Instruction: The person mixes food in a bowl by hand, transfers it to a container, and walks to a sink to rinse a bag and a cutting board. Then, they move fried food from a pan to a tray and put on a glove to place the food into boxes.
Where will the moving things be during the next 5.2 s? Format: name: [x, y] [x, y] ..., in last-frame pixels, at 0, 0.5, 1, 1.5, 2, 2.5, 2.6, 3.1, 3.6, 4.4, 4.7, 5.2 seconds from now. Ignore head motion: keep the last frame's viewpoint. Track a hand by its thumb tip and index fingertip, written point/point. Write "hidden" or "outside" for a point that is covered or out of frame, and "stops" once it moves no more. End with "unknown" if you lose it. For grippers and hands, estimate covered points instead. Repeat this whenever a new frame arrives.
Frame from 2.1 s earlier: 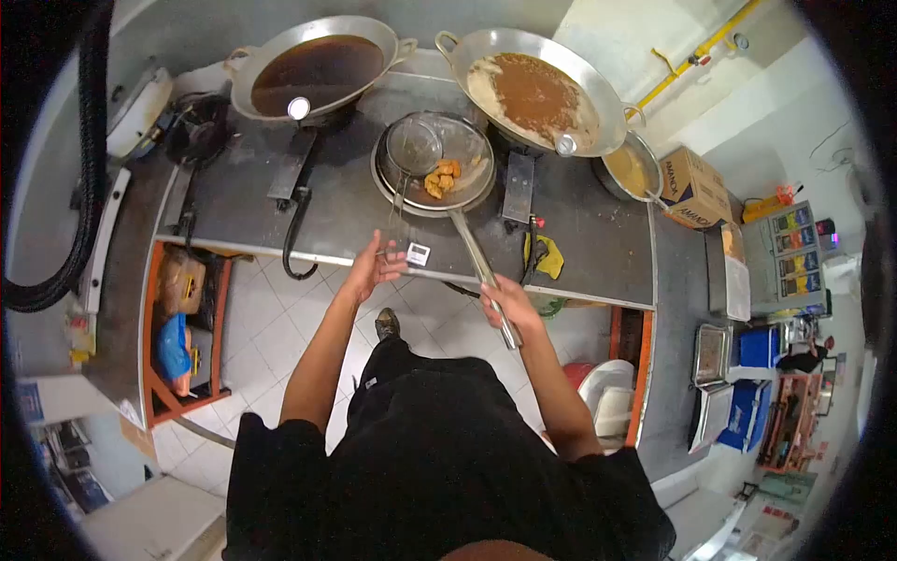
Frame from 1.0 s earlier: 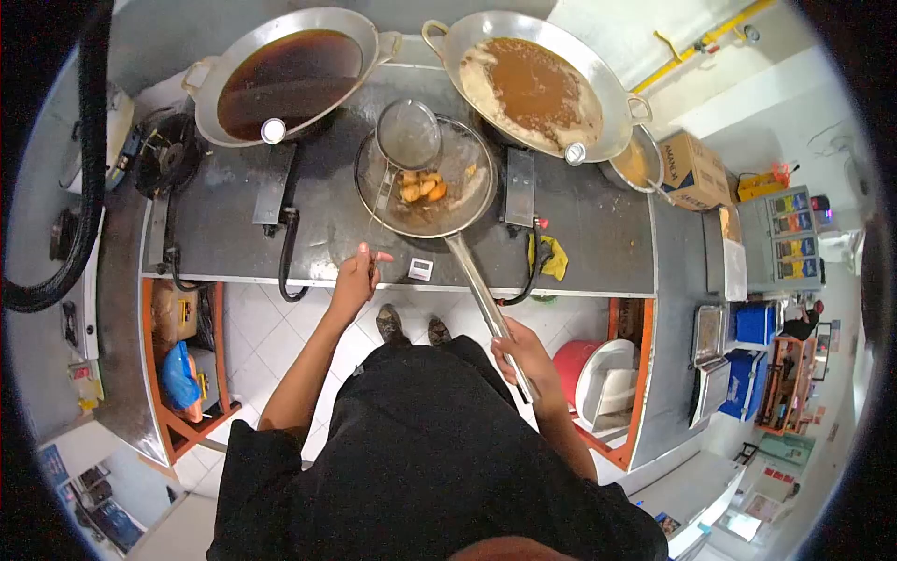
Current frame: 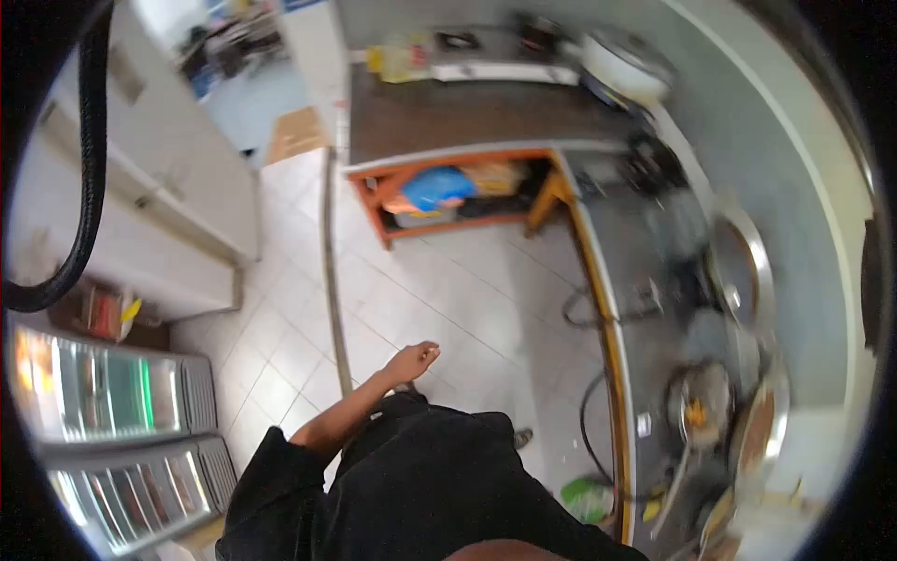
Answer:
left hand: [440, 352]/[439, 347] [283, 239]/[288, 240] [231, 283]/[235, 292] [229, 132]/[231, 137] [231, 117]/[232, 125] [229, 87]/[228, 92] [235, 62]/[234, 66] [253, 18]/[255, 19] [273, 18]/[273, 21] stops
right hand: [542, 477]/[538, 476] [414, 261]/[416, 257] [240, 116]/[237, 117] [312, 123]/[315, 129] [294, 62]/[298, 65] [276, 39]/[276, 40] [280, 36]/[281, 38] [284, 2]/[285, 3] outside [276, 11]/[277, 12] [278, 20]/[278, 22] [278, 20]/[278, 20]

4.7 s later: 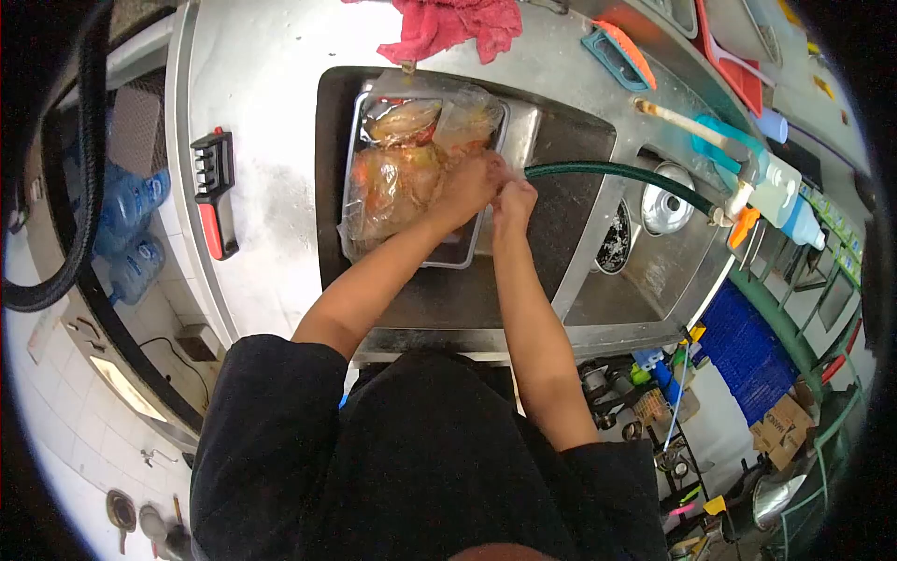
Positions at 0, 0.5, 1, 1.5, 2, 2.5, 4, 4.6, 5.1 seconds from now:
orange tap handle: [743, 226] [743, 226] [743, 226] [743, 226] [743, 226] [743, 226] [763, 198] [739, 155] [739, 155]
left hand: [501, 176]/[501, 170] [507, 177]/[507, 171] [491, 179]/[490, 187] [507, 177]/[507, 189] [505, 195]/[514, 213] [491, 178]/[505, 193] [409, 348]/[407, 334] [425, 474]/[421, 462] [379, 423]/[371, 414]
right hand: [503, 171]/[498, 173] [507, 176]/[504, 170] [512, 164]/[504, 162] [532, 132]/[524, 128] [517, 163]/[511, 155] [503, 164]/[501, 153] [757, 219]/[758, 195] [665, 420]/[671, 380] [549, 400]/[558, 386]

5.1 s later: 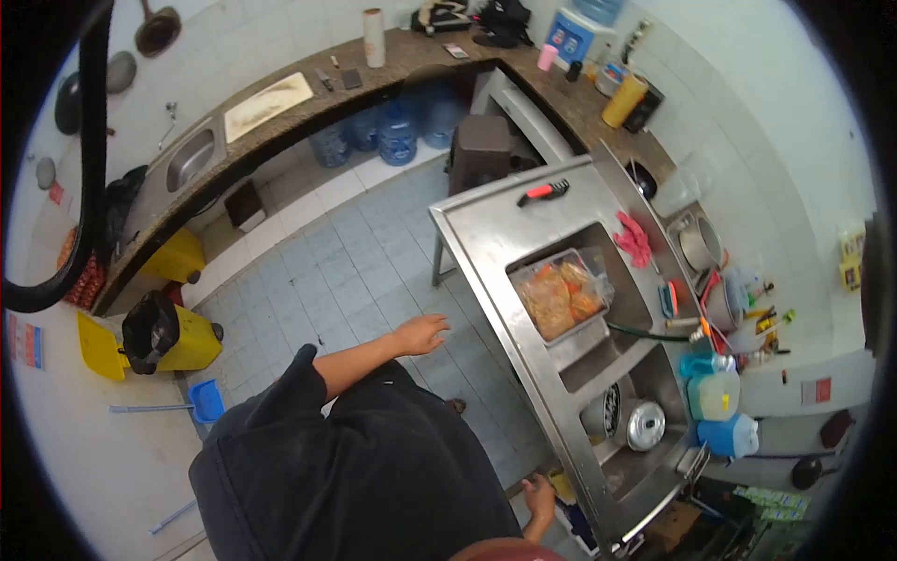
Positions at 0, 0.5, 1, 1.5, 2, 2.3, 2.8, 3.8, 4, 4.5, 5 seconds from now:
stained white cutting board: [268, 107] [268, 107] [268, 107] [266, 108] [265, 104] [266, 104] [266, 100] [481, 142] [564, 222] [596, 287] [598, 302]
black-handled kitchen knife: [324, 79] [324, 79] [324, 79] [321, 73] [327, 69] [318, 77] [305, 79] [590, 288] [611, 341] [577, 324] [588, 343]
left hand: [441, 340]/[448, 328] [250, 272]/[251, 267] [218, 173]/[219, 174] [229, 126]/[227, 136] [227, 118]/[227, 132] [225, 119]/[229, 131] [223, 128]/[228, 141] [431, 118]/[430, 121] [531, 189]/[526, 189] [571, 268]/[565, 267] [568, 264]/[568, 258]
right hand: [525, 484]/[540, 474] [357, 264]/[366, 254] [325, 119]/[331, 117] [334, 81]/[337, 76] [342, 64]/[349, 64] [326, 75]/[334, 76] [299, 85]/[314, 86] [564, 308]/[552, 331] [595, 357]/[579, 369] [565, 332]/[559, 337] [560, 345]/[567, 348]

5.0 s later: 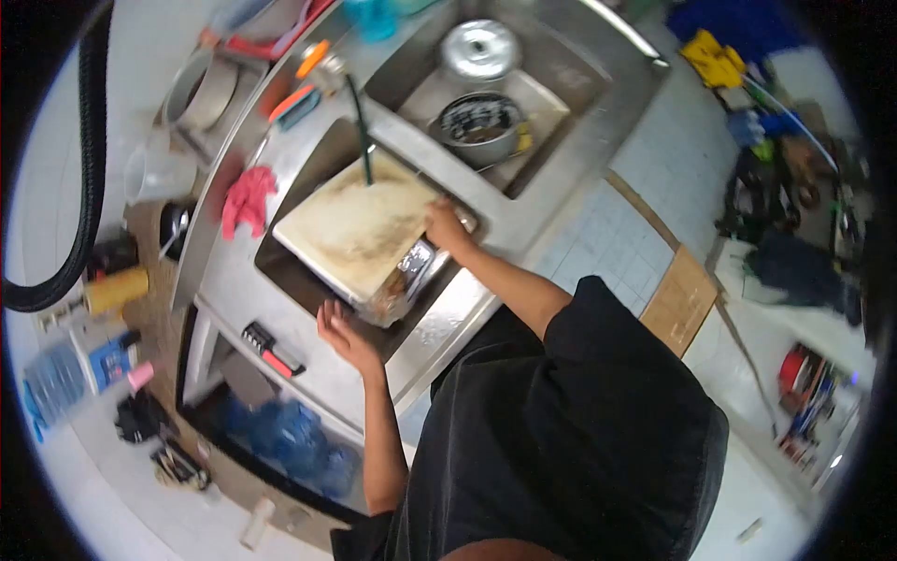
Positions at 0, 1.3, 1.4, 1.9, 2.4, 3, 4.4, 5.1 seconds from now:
left hand: [336, 319]/[324, 308] [672, 337]/[660, 337] [680, 332]/[670, 330] [763, 350]/[760, 345] [776, 338]/[773, 333] [805, 358]/[801, 356] unknown
right hand: [429, 220]/[427, 204] [626, 442]/[622, 440] [646, 431]/[640, 432] [693, 410]/[689, 411] [739, 395]/[735, 395] [767, 392]/[763, 393] unknown

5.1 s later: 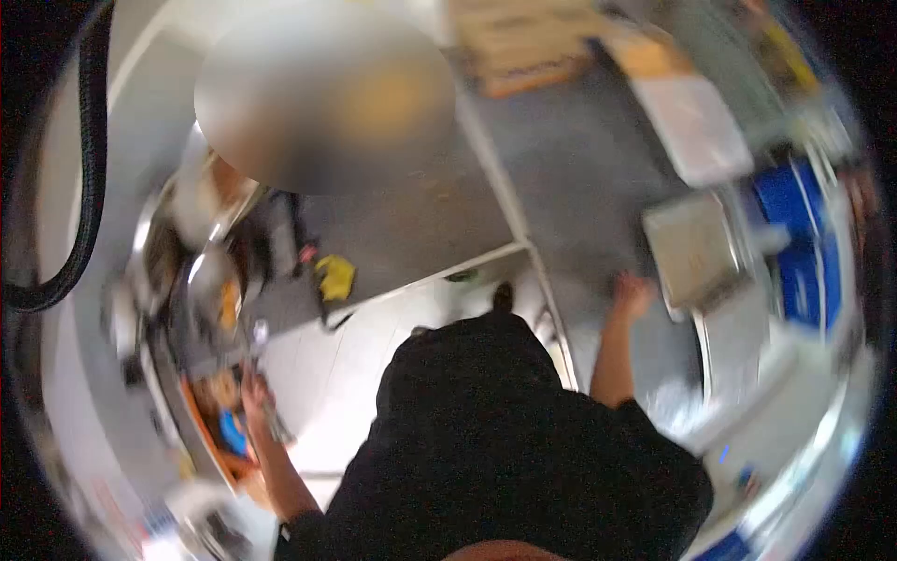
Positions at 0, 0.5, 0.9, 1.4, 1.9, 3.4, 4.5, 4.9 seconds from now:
large long-handled mesh strainer: [217, 295] [235, 349] [244, 358] [374, 315] [606, 274] [228, 301] [233, 284] [233, 284]
small wire-handled sieve: [207, 285] [243, 282] [285, 279] [366, 274] [629, 267] [229, 313] [227, 283] [227, 283]
rectangular steel tray: [694, 252] [700, 238] [647, 283] [630, 288] [630, 288] [630, 288] [619, 343] [619, 452]
left hand: [247, 374]/[251, 365] [263, 406]/[271, 398] [282, 452]/[286, 446] [338, 453]/[340, 442] [492, 393]/[488, 377] [244, 422]/[250, 411] [404, 440]/[409, 429] [465, 508]/[466, 496]
right hand: [639, 279]/[631, 269] [688, 265]/[679, 258] [617, 315]/[611, 308] [315, 409]/[314, 394] [553, 321]/[547, 318] [258, 354]/[267, 360] [601, 407]/[597, 403] [603, 506]/[602, 502]

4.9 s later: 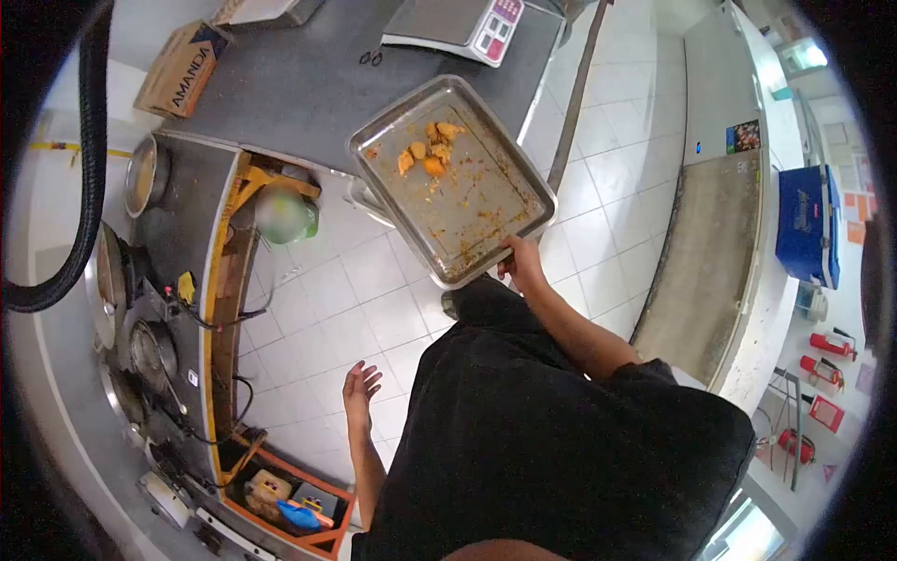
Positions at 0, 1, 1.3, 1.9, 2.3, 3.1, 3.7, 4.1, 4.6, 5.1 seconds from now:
rectangular steel tray: [451, 180] [682, 116] [690, 50] outside outside outside outside outside outside outside
left hand: [357, 371]/[364, 362] [620, 140]/[615, 144] [668, 26]/[671, 37] outside outside outside outside outside outside outside
right hand: [506, 241]/[505, 241] [722, 165]/[715, 165] [739, 90]/[733, 93] [737, 26]/[733, 28] outside outside outside outside outside outside

